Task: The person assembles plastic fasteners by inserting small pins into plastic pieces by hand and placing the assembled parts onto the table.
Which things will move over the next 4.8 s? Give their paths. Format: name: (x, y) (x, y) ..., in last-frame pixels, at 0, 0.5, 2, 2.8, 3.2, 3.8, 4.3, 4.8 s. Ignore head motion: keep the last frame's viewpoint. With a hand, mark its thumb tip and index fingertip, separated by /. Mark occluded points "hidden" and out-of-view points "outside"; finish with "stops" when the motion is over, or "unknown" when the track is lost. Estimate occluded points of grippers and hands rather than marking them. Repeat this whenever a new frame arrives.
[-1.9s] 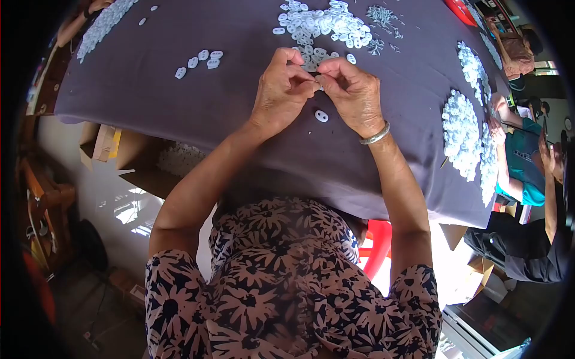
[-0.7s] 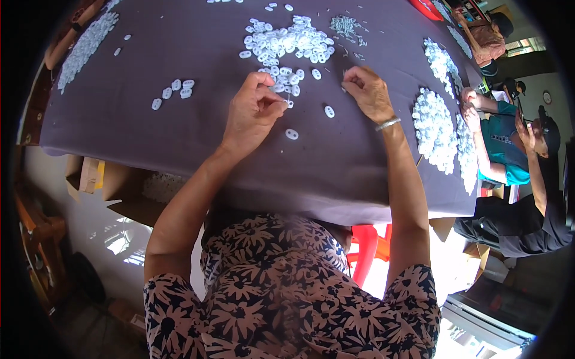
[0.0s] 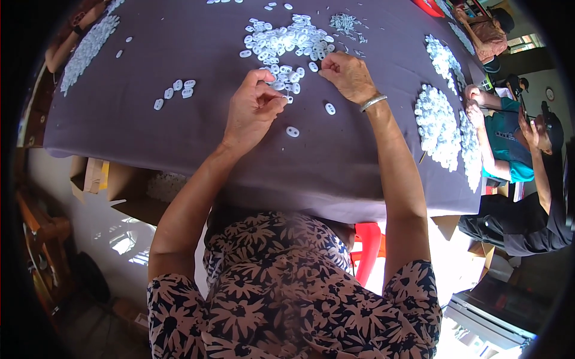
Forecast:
left hand: (285, 100)/(275, 82) (284, 99)/(275, 83) (284, 100)/(277, 84) (283, 102)/(279, 94) (284, 102)/(279, 87) (284, 106)/(286, 102) (292, 98)/(286, 74) (284, 97)/(285, 78)
right hand: (324, 73)/(327, 68) (362, 95)/(360, 89) (373, 90)/(373, 85) (350, 66)/(352, 64) (354, 73)/(355, 71) (333, 73)/(329, 73) (298, 88)/(298, 92) (294, 90)/(292, 92)

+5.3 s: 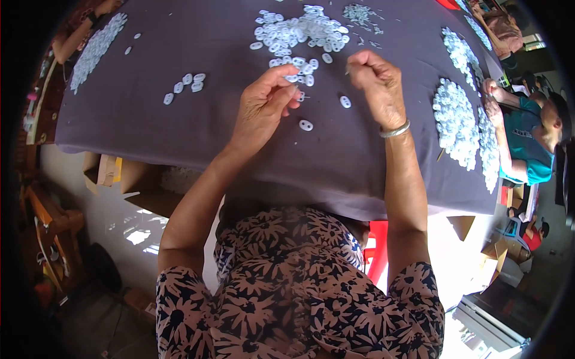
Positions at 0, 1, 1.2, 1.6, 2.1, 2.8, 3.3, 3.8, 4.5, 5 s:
left hand: (294, 86)/(300, 72) (333, 115)/(338, 103) (344, 108)/(347, 95) (359, 73)/(361, 58) (337, 67)/(340, 49) (335, 64)/(335, 49) (335, 67)/(340, 53) (350, 73)/(348, 47) (346, 69)/(340, 45) (347, 66)/(342, 48)
right hand: (353, 67)/(349, 69) (383, 86)/(383, 81) (380, 86)/(381, 81) (390, 76)/(388, 74) (393, 80)/(397, 81) (387, 64)/(391, 64) (368, 66)/(369, 62) (357, 70)/(357, 68) (355, 68)/(353, 68) (360, 63)/(355, 66)

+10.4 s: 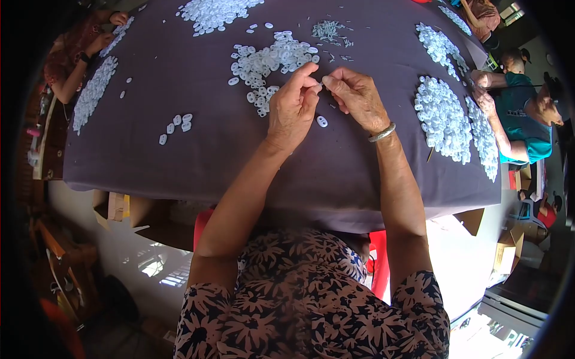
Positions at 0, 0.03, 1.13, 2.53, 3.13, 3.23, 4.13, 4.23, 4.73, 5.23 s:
left hand: (315, 90)/(315, 67) (315, 90)/(316, 68) (311, 91)/(313, 76) (297, 84)/(296, 69) (288, 106)/(284, 88) (294, 105)/(292, 87) (324, 93)/(313, 70) (320, 92)/(315, 71) (321, 89)/(317, 69) (320, 91)/(315, 74)
right hand: (329, 79)/(328, 85) (328, 80)/(327, 86) (347, 93)/(345, 97) (341, 98)/(350, 94) (334, 101)/(338, 96) (333, 104)/(336, 100) (326, 85)/(324, 86) (326, 85)/(324, 86) (328, 84)/(326, 84) (328, 90)/(324, 89)

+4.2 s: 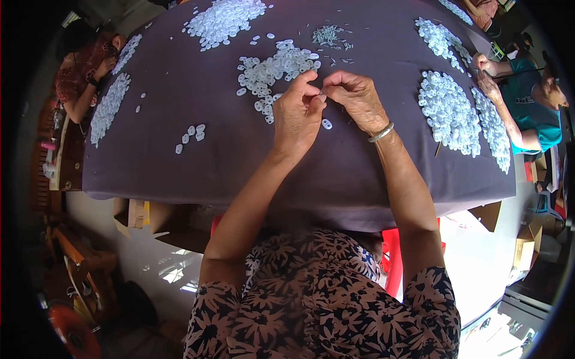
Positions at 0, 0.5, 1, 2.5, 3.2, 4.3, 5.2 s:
small white plastic fastener piece with pin: hidden hidden hidden (288, 127) (289, 127) (284, 129) (296, 114)
white oval two-hole plastic piece: (327, 124) (327, 124) (327, 124) (327, 124) (327, 124) (324, 123) (299, 103)
left hand: (322, 96)/(315, 76) (322, 93)/(316, 75) (321, 95)/(316, 80) (258, 123)/(257, 116) (287, 126)/(288, 117) (284, 132)/(280, 126) (298, 117)/(297, 113)
right hand: (327, 89)/(325, 90) (328, 88)/(326, 88) (329, 93)/(325, 93) (307, 114)/(307, 111) (323, 91)/(324, 90) (330, 125)/(326, 118) (310, 96)/(311, 95)

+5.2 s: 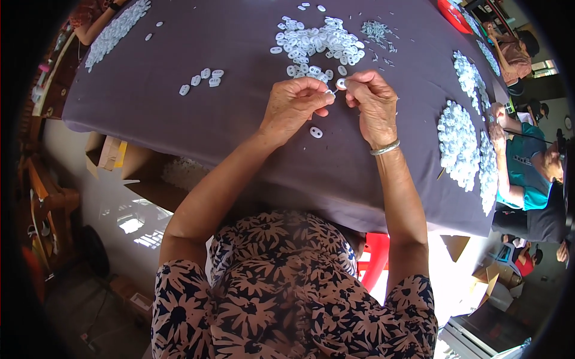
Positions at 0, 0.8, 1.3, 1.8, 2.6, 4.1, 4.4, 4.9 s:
white oval two-hole plastic piece: (341, 84) (337, 81) (328, 81) (328, 81) (329, 91) (321, 103) (255, 83) (204, 93)
left hand: (331, 97)/(330, 92) (329, 93)/(328, 89) (327, 88)/(324, 83) (322, 86)/(319, 75) (326, 87)/(322, 75) (313, 94)/(317, 76) (249, 73)/(252, 70) (276, 88)/(277, 76)
right hand: (351, 82)/(352, 81) (346, 82)/(348, 81) (336, 84)/(334, 76) (329, 89)/(332, 79) (322, 99)/(328, 83) (317, 110)/(333, 101) (327, 118)/(331, 113) (314, 121)/(320, 115)

